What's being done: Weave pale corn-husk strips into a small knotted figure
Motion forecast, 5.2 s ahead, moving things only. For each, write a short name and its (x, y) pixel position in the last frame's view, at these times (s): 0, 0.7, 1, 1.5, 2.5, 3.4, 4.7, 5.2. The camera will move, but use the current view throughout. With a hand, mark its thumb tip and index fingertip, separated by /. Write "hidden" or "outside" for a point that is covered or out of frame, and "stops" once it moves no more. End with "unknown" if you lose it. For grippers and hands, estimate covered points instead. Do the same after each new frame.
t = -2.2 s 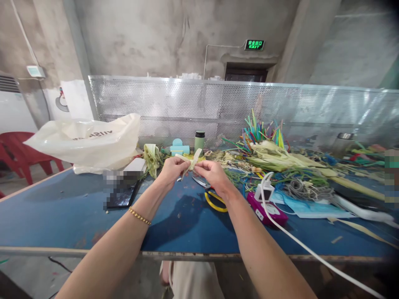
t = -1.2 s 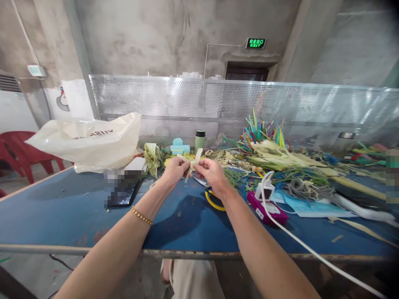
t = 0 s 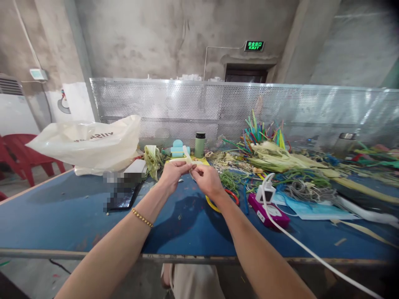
pale corn-husk strip figure: (190, 164) (197, 167) (199, 170) (193, 166) (191, 163) (193, 163) (194, 162) (197, 165)
left hand: (196, 164)/(194, 165) (202, 170)/(199, 173) (206, 178)/(204, 180) (200, 169)/(196, 173) (191, 159)/(189, 163) (197, 159)/(191, 163) (196, 157)/(191, 162) (202, 163)/(193, 174)
right hand: (191, 170)/(193, 179) (200, 160)/(200, 167) (198, 162)/(203, 171) (193, 168)/(196, 172) (194, 170)/(193, 170) (193, 168)/(196, 170) (196, 158)/(193, 165) (201, 158)/(199, 164)

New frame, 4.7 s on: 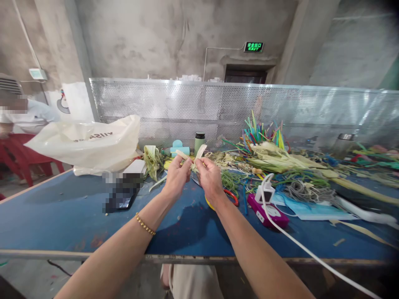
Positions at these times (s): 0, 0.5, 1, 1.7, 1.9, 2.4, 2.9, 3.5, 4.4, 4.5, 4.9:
pale corn-husk strip figure: (193, 162) (197, 165) (197, 163) (198, 166) (198, 166) (198, 164) (198, 167) (194, 165) (196, 172) (196, 173) (186, 164)
left hand: (196, 157)/(190, 162) (202, 164)/(193, 174) (200, 162)/(194, 175) (203, 169)/(196, 175) (204, 170)/(197, 176) (203, 164)/(198, 174) (204, 172)/(196, 176) (197, 168)/(194, 174) (200, 182)/(197, 186) (199, 176)/(197, 180) (191, 162)/(191, 164)
right hand: (196, 159)/(193, 165) (200, 158)/(199, 165) (197, 160)/(198, 166) (198, 163)/(200, 167) (200, 162)/(201, 166) (199, 161)/(200, 165) (200, 162)/(200, 165) (210, 156)/(210, 162) (195, 167)/(195, 172) (201, 162)/(200, 165) (191, 170)/(191, 178)

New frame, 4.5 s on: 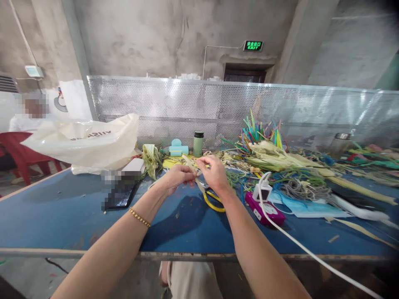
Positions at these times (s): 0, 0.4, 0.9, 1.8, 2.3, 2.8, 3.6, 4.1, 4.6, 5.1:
pale corn-husk strip figure: (195, 172) (185, 163) (188, 162) (186, 163) (186, 163) (191, 163) (191, 164) (191, 165) (191, 167) (194, 168)
left hand: (197, 175)/(195, 179) (190, 160)/(189, 163) (190, 155)/(186, 167) (192, 162)/(189, 163) (192, 164)/(189, 162) (196, 167)/(191, 164) (195, 163)/(193, 169) (199, 167)/(195, 170) (196, 170)/(191, 174) (198, 175)/(195, 177)
right hand: (199, 161)/(198, 164) (189, 168)/(189, 176) (190, 171)/(188, 175) (188, 171)/(187, 176) (200, 159)/(199, 162) (194, 164)/(194, 167) (190, 167)/(192, 169) (194, 163)/(193, 168) (195, 165)/(195, 171) (193, 166)/(195, 170)

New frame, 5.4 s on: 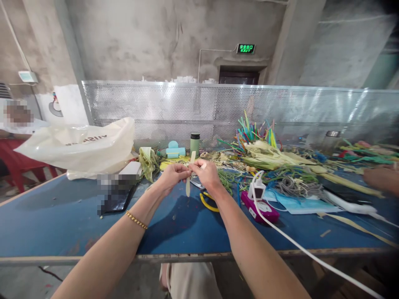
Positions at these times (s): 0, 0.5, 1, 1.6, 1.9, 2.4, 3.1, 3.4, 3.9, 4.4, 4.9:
left hand: (194, 173)/(190, 175) (195, 177)/(191, 179) (195, 177)/(190, 180) (190, 165)/(187, 173) (192, 170)/(187, 174) (193, 173)/(189, 178) (189, 171)/(188, 174) (190, 169)/(188, 173) (188, 165)/(185, 171) (190, 167)/(187, 168) (194, 173)/(191, 174)
right hand: (190, 165)/(191, 170) (190, 165)/(193, 171) (189, 165)/(190, 172) (189, 165)/(191, 170) (189, 166)/(192, 172) (191, 166)/(193, 172) (185, 172)/(187, 178) (188, 172)/(189, 176) (185, 170)/(186, 173) (188, 167)/(188, 172) (190, 166)/(191, 170)

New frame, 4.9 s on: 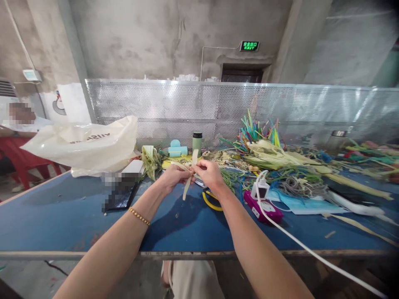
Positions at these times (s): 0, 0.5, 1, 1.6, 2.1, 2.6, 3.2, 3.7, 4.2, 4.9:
pale corn-husk strip figure: (192, 168) (193, 168) (194, 168) (194, 167) (185, 165) (186, 165) (184, 165) (183, 166) (189, 167) (189, 165)
left hand: (197, 172)/(194, 173) (199, 171)/(196, 174) (199, 171)/(196, 173) (198, 169)/(195, 173) (188, 164)/(184, 165) (191, 166)/(187, 166) (189, 165)/(186, 166) (189, 165)/(186, 166) (192, 171)/(190, 169) (193, 164)/(189, 167)
right hand: (193, 165)/(194, 169) (193, 164)/(196, 170) (196, 163)/(196, 168) (194, 163)/(195, 168) (189, 167)/(189, 175) (185, 172)/(187, 179) (183, 173)/(185, 180) (191, 164)/(191, 172) (192, 170)/(191, 172) (189, 168)/(191, 170)

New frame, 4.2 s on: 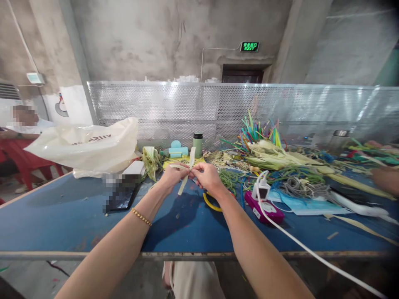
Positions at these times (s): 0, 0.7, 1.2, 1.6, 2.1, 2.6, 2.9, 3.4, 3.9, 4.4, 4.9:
left hand: (193, 171)/(191, 169) (193, 165)/(190, 168) (191, 162)/(187, 169) (193, 165)/(190, 167) (191, 163)/(189, 168) (189, 162)/(188, 169) (188, 164)/(189, 169) (188, 163)/(188, 168) (187, 163)/(187, 173) (198, 164)/(193, 166) (195, 166)/(188, 165)
right hand: (192, 171)/(192, 173) (190, 169)/(191, 171) (187, 167)/(189, 169) (188, 163)/(192, 167) (187, 162)/(191, 169) (186, 163)/(189, 169) (187, 166)/(191, 168) (186, 166)/(190, 167) (186, 163)/(188, 168) (190, 161)/(193, 165) (193, 162)/(195, 165)

